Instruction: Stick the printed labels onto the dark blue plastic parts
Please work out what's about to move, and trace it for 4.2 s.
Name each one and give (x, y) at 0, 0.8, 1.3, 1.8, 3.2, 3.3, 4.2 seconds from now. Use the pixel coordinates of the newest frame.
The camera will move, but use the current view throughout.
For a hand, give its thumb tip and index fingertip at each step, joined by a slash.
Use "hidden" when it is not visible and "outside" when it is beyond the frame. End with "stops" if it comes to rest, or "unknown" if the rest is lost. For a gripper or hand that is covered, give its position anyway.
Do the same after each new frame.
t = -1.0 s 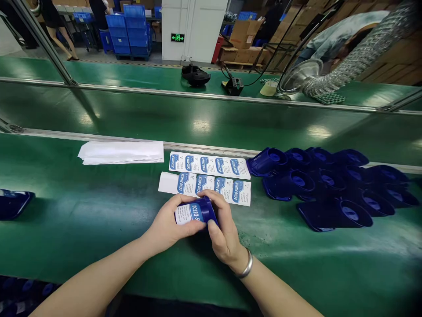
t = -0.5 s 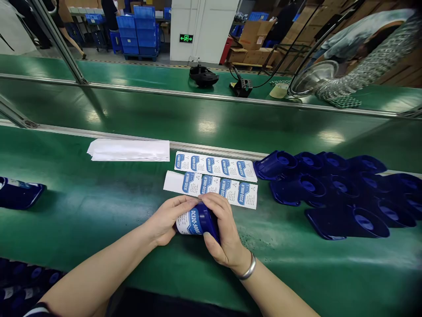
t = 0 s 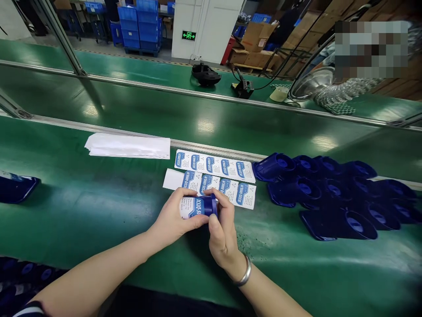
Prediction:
dark blue plastic part: (199, 207) (200, 206) (203, 204) (107, 205) hidden hidden hidden
dark blue plastic part: (273, 166) (273, 166) (273, 166) hidden (289, 163) (280, 158) (186, 173)
blue and white printed label: (192, 181) (192, 181) (192, 181) (192, 181) (263, 132) (297, 114) (197, 200)
left hand: (209, 217)/(197, 196) (210, 219)/(193, 188) (206, 222)/(202, 187) (111, 210)/(98, 189) (175, 200)/(183, 178) (176, 199)/(184, 176) (183, 176)/(186, 169)
right hand: (212, 214)/(213, 191) (216, 204)/(212, 187) (226, 196)/(216, 183) unknown

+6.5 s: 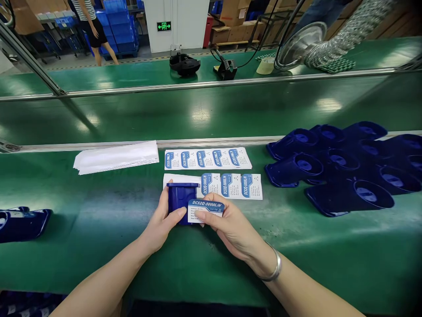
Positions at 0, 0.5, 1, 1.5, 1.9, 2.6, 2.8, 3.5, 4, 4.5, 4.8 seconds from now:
blue and white printed label: (205, 211) (205, 211) (205, 211) (205, 212) (206, 211) (205, 210) (205, 210) (202, 211) (202, 204) (198, 210) (198, 216)
left hand: (182, 205)/(172, 179) (182, 204)/(172, 180) (182, 204)/(173, 180) (190, 212)/(174, 179) (191, 211)/(173, 179) (191, 211)/(173, 179) (193, 212)/(174, 179) (188, 203)/(173, 181) (194, 214)/(170, 180) (184, 211)/(179, 191) (185, 215)/(182, 193)
right hand: (198, 212)/(204, 210) (198, 212)/(205, 210) (198, 212)/(204, 211) (197, 212)/(206, 211) (198, 211)/(206, 211) (198, 212)/(205, 211) (199, 212)/(204, 210) (194, 213)/(197, 208) (205, 202)/(201, 200) (212, 206)/(220, 212) (217, 202)/(228, 223)

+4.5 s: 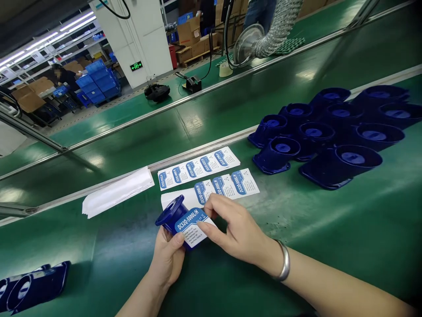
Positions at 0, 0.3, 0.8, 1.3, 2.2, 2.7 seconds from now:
dark blue plastic part: (179, 224) (187, 228) (185, 237) (193, 234) (193, 228) (194, 246)
blue and white printed label: (194, 227) (194, 233) (190, 247) (190, 239) (191, 233) (189, 255)
left hand: (182, 231)/(178, 211) (183, 235)/(181, 212) (172, 246)/(179, 218) (182, 219)/(208, 227) (188, 231)/(188, 206) (186, 226)/(194, 224)
right hand: (198, 221)/(211, 224) (204, 216)/(218, 234) (198, 216)/(197, 218) (200, 209)/(187, 195) (201, 214)/(195, 195) (200, 247)/(187, 214)

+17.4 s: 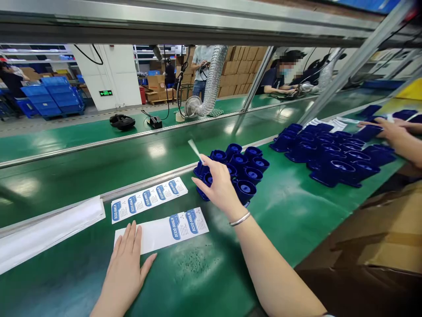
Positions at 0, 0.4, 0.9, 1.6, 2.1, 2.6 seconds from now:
dark blue plastic part: (207, 185) (196, 178) (140, 255) (138, 254) (142, 251) (144, 251)
blue and white printed label: (195, 151) (204, 146) (189, 185) (165, 249) (160, 254) (159, 251)
left hand: (153, 253)/(142, 226) (156, 254)/(147, 227) (127, 253)/(143, 241) (129, 247)/(139, 237) (137, 248)/(136, 229) (139, 251)/(138, 231)
right hand: (196, 181)/(198, 164) (194, 182)/(205, 155) unknown

